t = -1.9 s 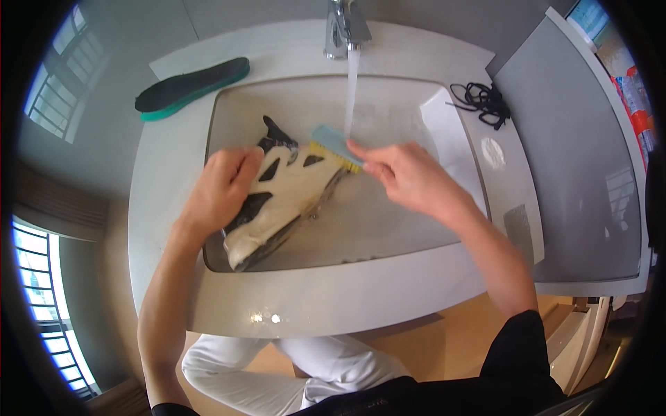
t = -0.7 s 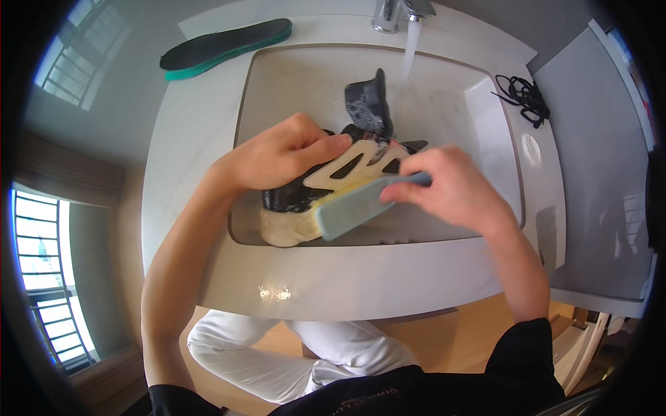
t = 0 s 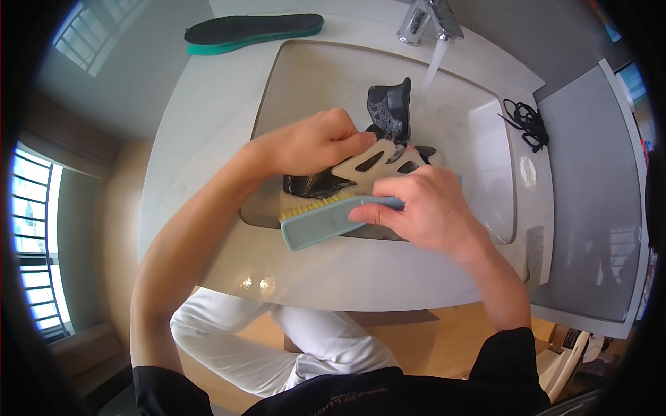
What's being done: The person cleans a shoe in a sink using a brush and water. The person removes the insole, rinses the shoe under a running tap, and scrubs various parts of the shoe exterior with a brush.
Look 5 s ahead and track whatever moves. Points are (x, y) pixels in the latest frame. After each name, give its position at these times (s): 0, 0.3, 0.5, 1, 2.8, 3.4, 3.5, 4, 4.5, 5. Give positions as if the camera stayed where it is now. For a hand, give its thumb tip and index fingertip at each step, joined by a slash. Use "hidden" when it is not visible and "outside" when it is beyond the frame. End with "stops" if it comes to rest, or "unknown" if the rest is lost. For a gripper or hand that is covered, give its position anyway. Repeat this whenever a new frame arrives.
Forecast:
black and cream sneaker: (354, 170) (349, 175) (350, 171) (318, 163) (393, 172) (391, 176) stops
light blue scrub brush with yellow bristles: (341, 216) (381, 210) (354, 217) (423, 141) (414, 246) (393, 239) (409, 239) (383, 232) (384, 250) (433, 239)
left hand: (373, 139)/(332, 156) (376, 134)/(336, 152) (371, 132)/(329, 147) (313, 142)/(304, 138) (437, 175)/(397, 166) (437, 177)/(395, 159) (436, 177)/(394, 159) (430, 176)/(397, 152) (434, 176)/(400, 151) (436, 177)/(403, 155)
right hand: (365, 215)/(399, 205) (395, 210)/(428, 210) (374, 214)/(406, 209) (443, 185)/(434, 160) (454, 264)/(425, 233) (447, 262)/(394, 242) (466, 263)/(423, 245) (446, 257)/(386, 237) (442, 271)/(383, 254) (467, 268)/(438, 249)

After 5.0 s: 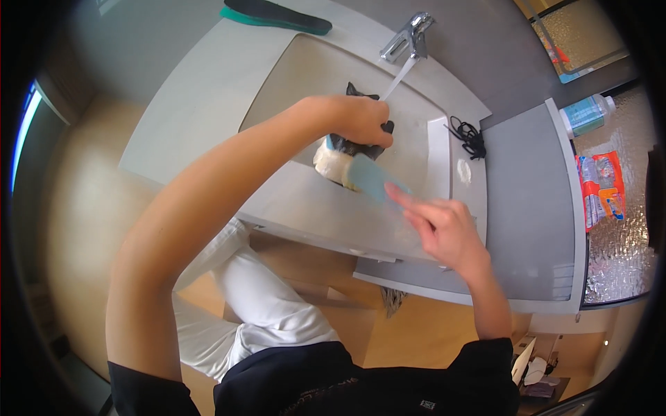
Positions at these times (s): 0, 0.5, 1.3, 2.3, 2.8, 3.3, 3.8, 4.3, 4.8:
black and cream sneaker: (349, 147) (347, 145) (345, 146) (343, 134) (351, 120) (379, 128) (380, 112) (340, 86) (312, 102)
light blue scrub brush with yellow bristles: (383, 185) (395, 190) (368, 189) (416, 9) (449, 59) (436, 138) (444, 115) (422, 93) (341, 68)
left hand: (387, 148)/(363, 134) (388, 145)/(363, 129) (385, 145)/(361, 133) (367, 126)/(342, 128) (376, 83)/(345, 89) (421, 126)/(394, 108) (375, 125)/(362, 118) (343, 82)/(332, 93) (314, 58)/(322, 79)
right hand: (409, 216)/(388, 188) (419, 222)/(399, 193) (397, 218)/(373, 187) (424, 25)/(432, 22) (449, 80)/(442, 80) (435, 143)/(424, 152) (445, 131)/(431, 121) (424, 126)/(431, 97) (351, 102)/(350, 76)

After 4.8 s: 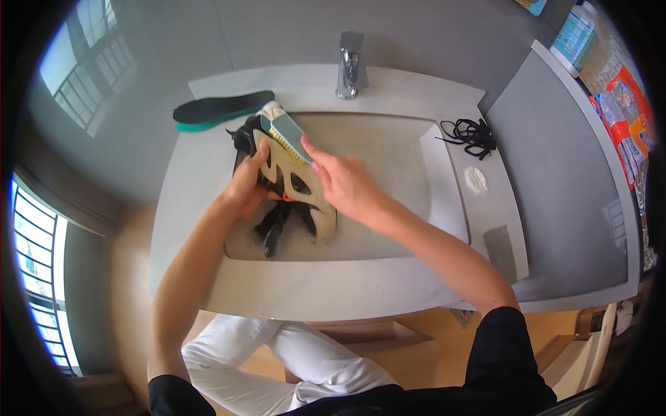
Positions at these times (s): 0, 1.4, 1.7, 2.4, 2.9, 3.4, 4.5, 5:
light blue scrub brush with yellow bristles: (293, 140) (317, 168) (301, 157) (330, 188) (305, 169) (286, 140) (284, 136) (279, 154)
right hand: (319, 171)/(307, 143) (338, 191)/(327, 165) (326, 181)/(314, 156) (353, 211)/(340, 185) (332, 193)/(319, 166) (316, 171)/(302, 144) (310, 156)/(302, 134) (311, 185)/(299, 158)

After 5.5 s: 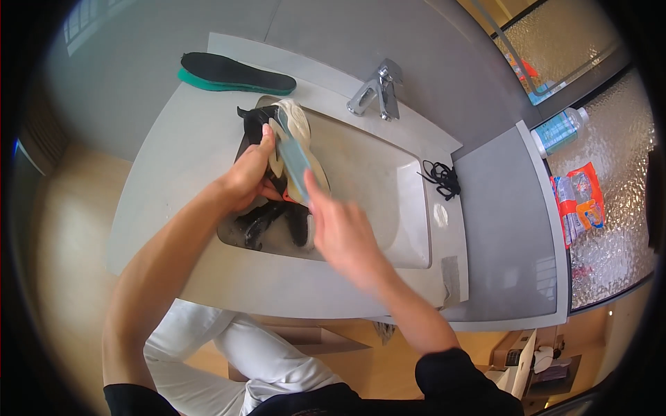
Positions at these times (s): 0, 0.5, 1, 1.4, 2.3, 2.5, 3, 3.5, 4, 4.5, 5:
black and cream sneaker: (281, 177) (297, 180) (288, 184) (287, 181) (281, 180) (278, 179) (291, 181) (300, 178) (297, 171) (297, 174) (295, 178)
light blue scrub brush with yellow bristles: (298, 170) (297, 120) (312, 172) (308, 160) (293, 136) (298, 154) (344, 125) (309, 161) (305, 142) (327, 124) (322, 122)
left hand: (273, 123)/(298, 152) (279, 123)/(305, 157) (285, 123)/(295, 161) (279, 124)/(300, 160) (274, 125)/(297, 152) (271, 126)/(290, 149) (281, 125)/(297, 144) (300, 198)/(307, 167) (302, 192)/(306, 161) (299, 186)/(303, 158) (297, 183)/(300, 153)
right hand: (315, 191)/(312, 159) (315, 156)/(312, 136) (327, 188)/(320, 163) (322, 187)/(318, 162) (317, 190)/(309, 149) (314, 194)/(309, 159) (360, 150)/(358, 152) (337, 171)/(351, 173) (336, 147)/(348, 152) (330, 157)/(340, 161) (325, 153)/(334, 160)

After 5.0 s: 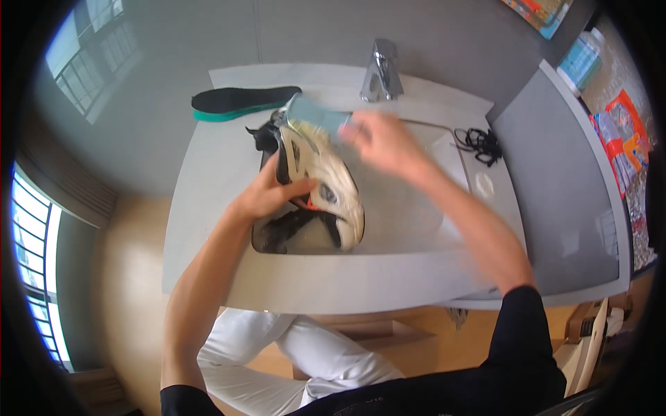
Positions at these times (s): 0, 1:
black and cream sneaker: (314, 179) (306, 168)
light blue scrub brush with yellow bristles: (325, 120) (344, 179)
left hand: (315, 183)/(314, 154) (292, 143)/(296, 159)
right hand: (335, 149)/(349, 152) (360, 198)/(370, 195)

